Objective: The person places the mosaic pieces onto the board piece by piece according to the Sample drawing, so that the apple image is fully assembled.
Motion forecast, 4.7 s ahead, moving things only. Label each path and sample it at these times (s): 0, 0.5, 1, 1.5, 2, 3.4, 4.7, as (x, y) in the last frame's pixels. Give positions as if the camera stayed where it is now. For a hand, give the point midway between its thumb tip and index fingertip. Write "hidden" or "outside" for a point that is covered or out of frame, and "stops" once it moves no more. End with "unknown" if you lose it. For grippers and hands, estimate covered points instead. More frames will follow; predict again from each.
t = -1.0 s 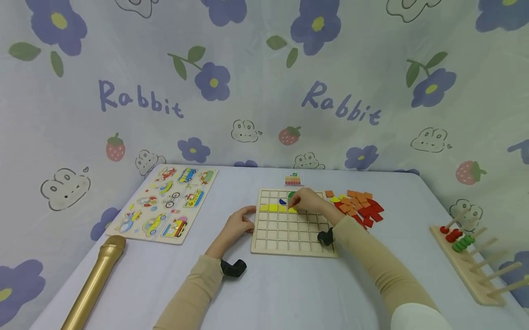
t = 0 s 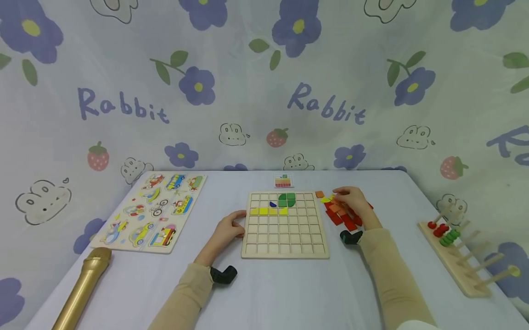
yellow square tile: hidden hidden (332, 197) (310, 199) (292, 210) stops
yellow quarter-circle tile: (326, 200) (326, 200) (326, 200) hidden hidden (321, 199) (303, 209)
right hand: (331, 195) (330, 197) (328, 199) (306, 196) (290, 209) (320, 200) (298, 208)

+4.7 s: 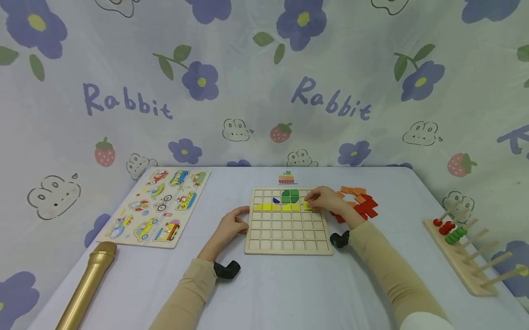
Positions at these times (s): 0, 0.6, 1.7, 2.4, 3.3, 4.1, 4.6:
orange square tile: hidden hidden (339, 202) (330, 209) (307, 213) stops
right hand: (302, 204) (311, 198) (333, 208) (324, 207) (305, 212) (316, 204) (343, 201)

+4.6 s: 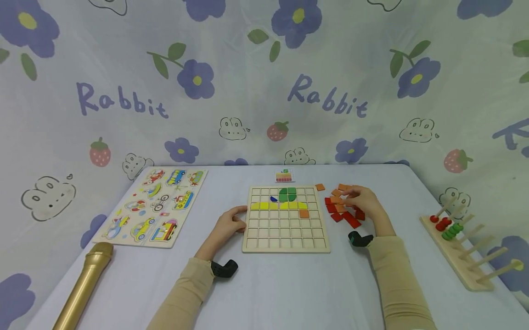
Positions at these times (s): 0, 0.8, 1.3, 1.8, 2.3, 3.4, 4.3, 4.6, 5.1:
orange square tile: (345, 196) (345, 195) (313, 211) (306, 222) stops
orange square tile: hidden hidden hidden hidden hidden (335, 197) (295, 212) stops
right hand: (340, 199) (343, 201) (313, 210) (304, 221) (322, 198) (331, 199) (293, 210) (292, 211) (314, 195)

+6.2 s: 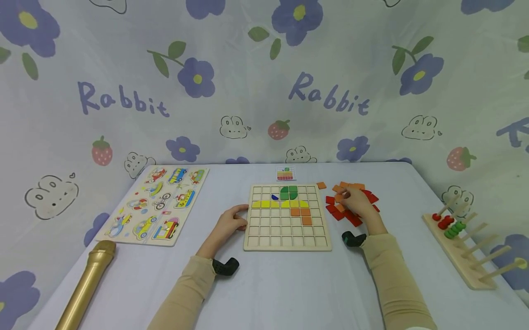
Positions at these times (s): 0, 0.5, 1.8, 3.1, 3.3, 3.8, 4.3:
orange square tile: (339, 197) (327, 192) (296, 221) stops
orange square tile: (341, 207) (341, 207) hidden (341, 207) (334, 203) (294, 208) (285, 213)
right hand: (337, 198) (325, 191) (298, 211) (336, 208) (329, 203) (289, 207) (281, 211)

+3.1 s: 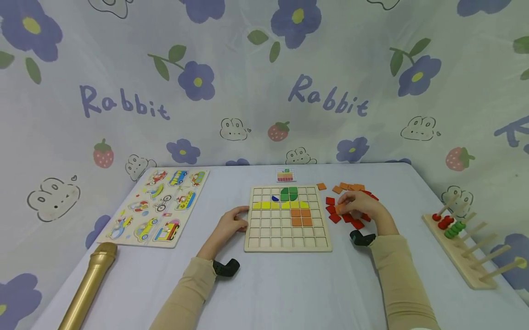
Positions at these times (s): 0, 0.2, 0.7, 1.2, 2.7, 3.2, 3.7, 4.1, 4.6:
orange square tile: (341, 208) (334, 204) (294, 209) (285, 214) stops
orange square tile: hidden hidden hidden hidden (361, 188) (357, 188) (329, 185) (293, 213) (285, 221)
right hand: (336, 208) (329, 204) (289, 207) (281, 212) (357, 186) (355, 186) (326, 185) (291, 210) (282, 220)

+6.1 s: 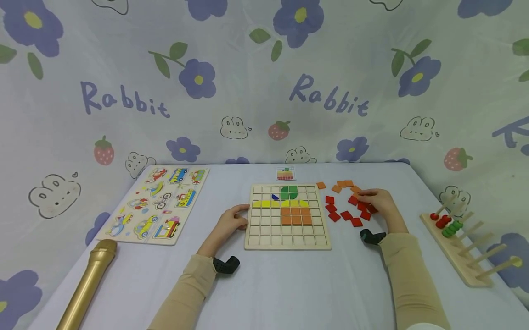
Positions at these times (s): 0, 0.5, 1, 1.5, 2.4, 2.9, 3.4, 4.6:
orange square tile: (358, 195) (357, 196) (340, 187) (291, 197) (275, 212) stops
orange square tile: (355, 189) (355, 189) (355, 189) (355, 189) (355, 189) (355, 189) (355, 189) (339, 177)
right hand: (357, 195) (355, 197) (338, 184) (289, 195) (271, 212) (297, 188) (351, 180) (335, 176)

